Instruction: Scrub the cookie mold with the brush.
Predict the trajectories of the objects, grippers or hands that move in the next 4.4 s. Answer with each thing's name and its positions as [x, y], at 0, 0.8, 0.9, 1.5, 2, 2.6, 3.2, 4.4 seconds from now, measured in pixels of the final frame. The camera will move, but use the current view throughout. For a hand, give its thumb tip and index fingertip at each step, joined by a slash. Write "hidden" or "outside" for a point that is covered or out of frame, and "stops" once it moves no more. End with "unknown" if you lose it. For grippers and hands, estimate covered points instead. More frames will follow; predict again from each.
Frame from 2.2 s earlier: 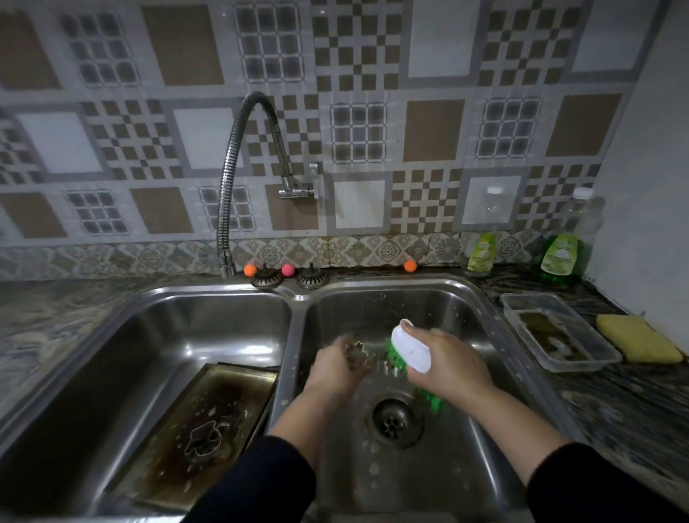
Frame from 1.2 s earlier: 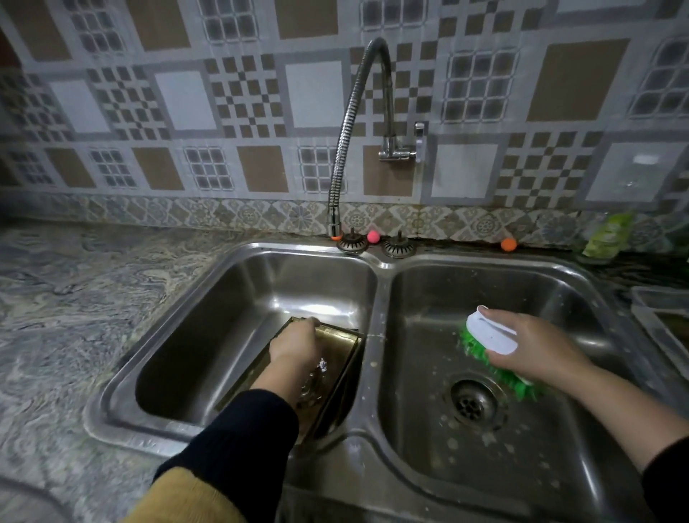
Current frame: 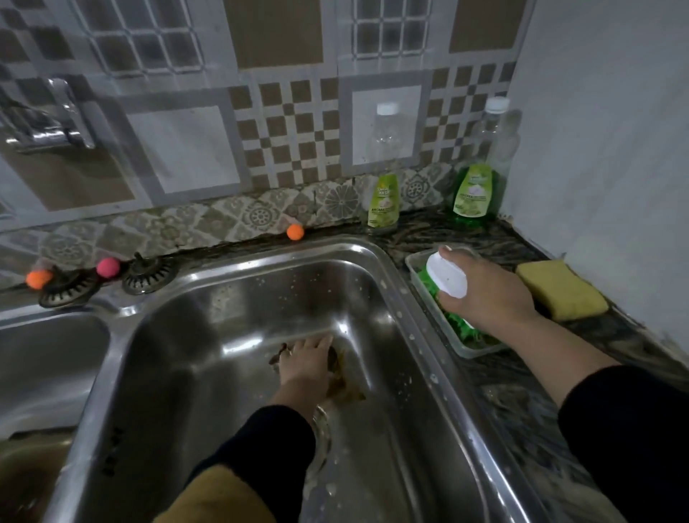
white scrub brush with green bristles: [454, 293] [443, 282] [389, 338] [290, 377] [267, 399] [253, 424] [285, 502] [215, 457]
rounded metal cookie mold: [289, 354] [287, 365] [282, 376] [254, 388] [237, 393] [210, 384] [243, 476] [5, 486]
left hand: [330, 369]/[329, 331] [300, 362]/[290, 350] [292, 375]/[285, 362] [253, 382]/[268, 366] [222, 374]/[254, 394] [195, 392]/[218, 374] [276, 513]/[248, 422] [1, 516]/[1, 476]
right hand: [437, 289]/[441, 241] [421, 278]/[435, 220] [371, 339]/[380, 268] [270, 374]/[281, 306] [250, 415]/[237, 332] [224, 425]/[267, 334] [259, 507]/[287, 377] [188, 466]/[208, 388]

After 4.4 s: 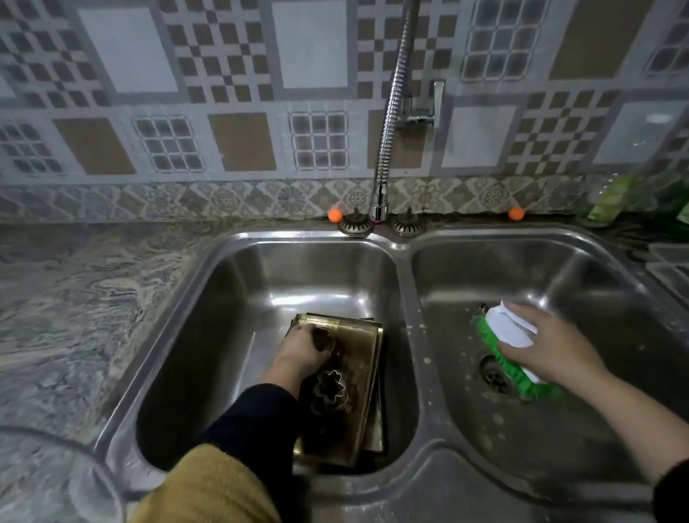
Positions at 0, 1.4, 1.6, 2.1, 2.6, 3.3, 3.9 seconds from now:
white scrub brush with green bristles: [515, 345] outside outside outside [687, 258] [592, 296] [637, 285]
small metal cookie mold: hidden hidden [492, 308] [508, 310] [532, 291] [506, 299] [537, 287]
left hand: [332, 354]/[319, 333] [530, 334]/[510, 314] [518, 324]/[503, 303] [530, 330]/[505, 301] [559, 301]/[527, 276] [516, 302]/[497, 277] [546, 277]/[550, 267]
right hand: [497, 345]/[501, 301] [675, 272]/[677, 237] [668, 272]/[675, 235] [668, 272]/[675, 235] [623, 267]/[620, 222] [544, 288]/[541, 255] [574, 292]/[571, 244]

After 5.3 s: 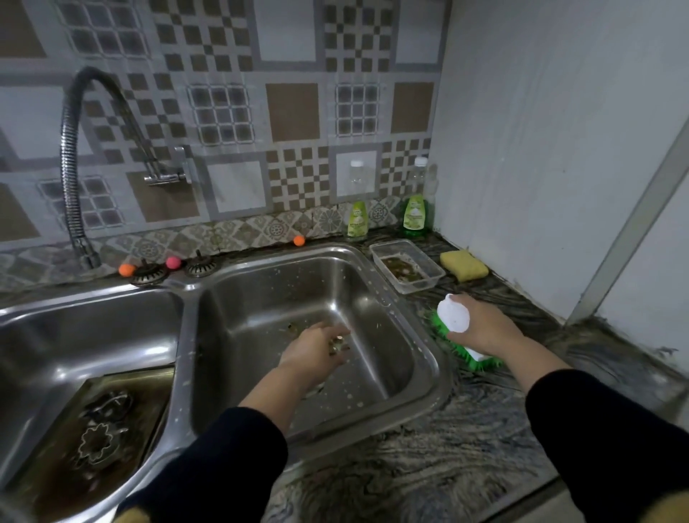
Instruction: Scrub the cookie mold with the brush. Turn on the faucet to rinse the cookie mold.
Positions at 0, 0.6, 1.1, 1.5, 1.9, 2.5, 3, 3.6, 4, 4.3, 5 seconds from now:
flower-shaped metal cookie mold: [97, 441] [97, 441] [97, 441] [97, 441] [97, 441] [97, 441] [97, 441] [91, 443] [95, 385] [103, 377] [105, 376]
small metal cookie mold: [337, 345] [180, 400] [80, 443] hidden hidden hidden hidden hidden hidden hidden hidden
flexible chrome faucet spout: [69, 162] [69, 162] [69, 162] [69, 162] [63, 140] [62, 151] [57, 158] [57, 175] stops
chrome faucet lever: [184, 164] [184, 164] [184, 164] [184, 164] [183, 160] [187, 169] [178, 177] stops
left hand: [345, 356]/[349, 326] [186, 406]/[192, 374] [79, 442]/[88, 419] [60, 230]/[87, 238] [81, 200]/[45, 149] [77, 209]/[51, 164] [76, 214]/[56, 171] [92, 438]/[113, 419] [98, 376]/[121, 373] [117, 361]/[131, 361] [118, 368]/[122, 360]
right hand: [445, 335]/[450, 292] [246, 395]/[255, 359] [138, 392]/[146, 366] [155, 280]/[167, 262] [169, 177]/[183, 162] [182, 166]/[180, 163] [144, 208]/[143, 200] [83, 444]/[96, 433] [105, 380]/[102, 382] [119, 382]/[106, 379] [128, 362]/[117, 367]

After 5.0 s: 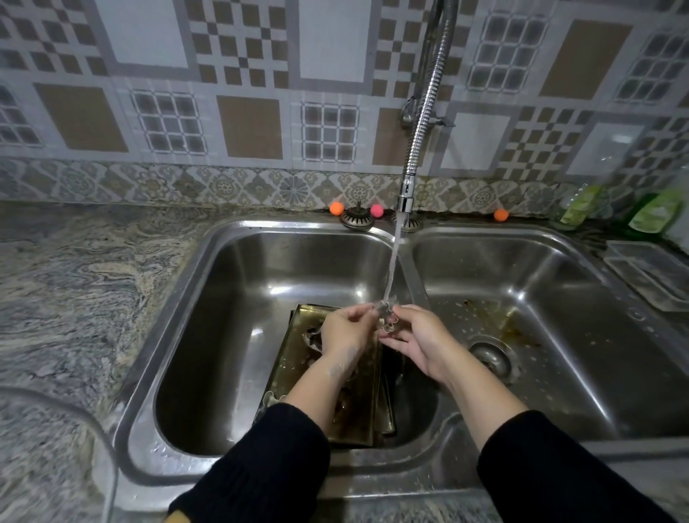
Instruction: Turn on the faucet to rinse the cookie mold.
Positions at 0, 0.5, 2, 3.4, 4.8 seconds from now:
flower-shaped metal cookie mold: [386, 319] [386, 314] [544, 372] stops
small metal cookie mold: hidden hidden [360, 364] [380, 329] [538, 343]
left hand: [379, 311]/[380, 304] [373, 300]/[376, 290] [454, 324]/[426, 283] [393, 312]/[383, 323] [457, 322]/[426, 291]
right hand: [391, 309]/[382, 310] [392, 312]/[376, 301] [548, 391]/[537, 355] [384, 344]/[374, 337] [529, 359]/[533, 337]

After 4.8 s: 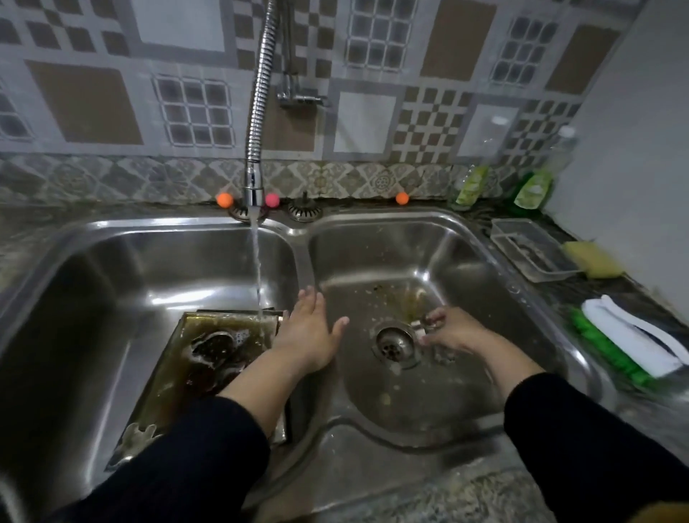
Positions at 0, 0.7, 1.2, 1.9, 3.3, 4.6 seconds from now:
small metal cookie mold: [423, 328] [456, 361] stops
curved metal cookie mold: [217, 377] [217, 377] [229, 369] [245, 356] [271, 318] [464, 345]
left hand: [344, 317]/[316, 286] [342, 321]/[320, 286] [287, 347]/[283, 316] [225, 382]/[234, 363] [263, 314]/[264, 303] [342, 320]/[318, 284]
right hand: [418, 344]/[425, 321] [462, 372]/[463, 345] [313, 327]/[312, 310] [241, 368]/[239, 349] [271, 331]/[276, 300] [454, 339]/[458, 327]

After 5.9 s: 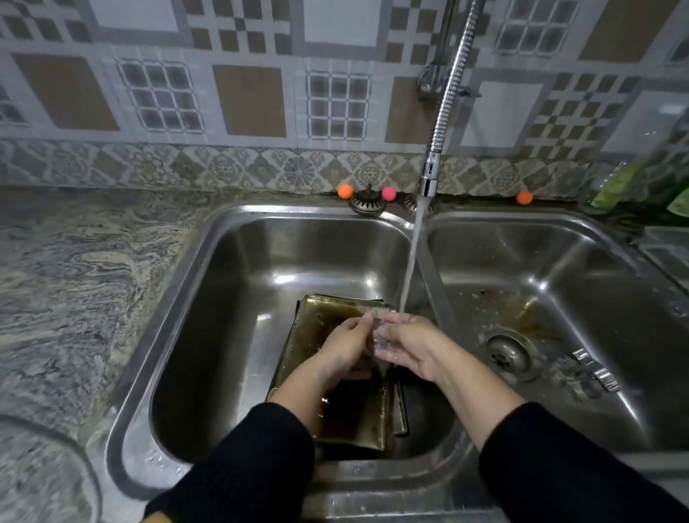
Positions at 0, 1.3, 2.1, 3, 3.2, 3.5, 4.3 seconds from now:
gingerbread-man metal cookie mold: [308, 408] [308, 408] [308, 408] [305, 405] [304, 404] [303, 403] [398, 318]
rounded metal cookie mold: [377, 338] [407, 324] [613, 403] [607, 410] stops
left hand: [370, 313]/[381, 327] [383, 302]/[402, 301] [471, 323]/[442, 284] [382, 347]/[389, 330] [315, 391]/[316, 367] [306, 422]/[302, 397] [402, 307]/[396, 290]
right hand: [376, 333]/[374, 318] [395, 341]/[397, 289] [612, 409]/[612, 372] [442, 334]/[439, 312] [344, 377]/[341, 362] [322, 396]/[305, 392] [404, 308]/[386, 307]

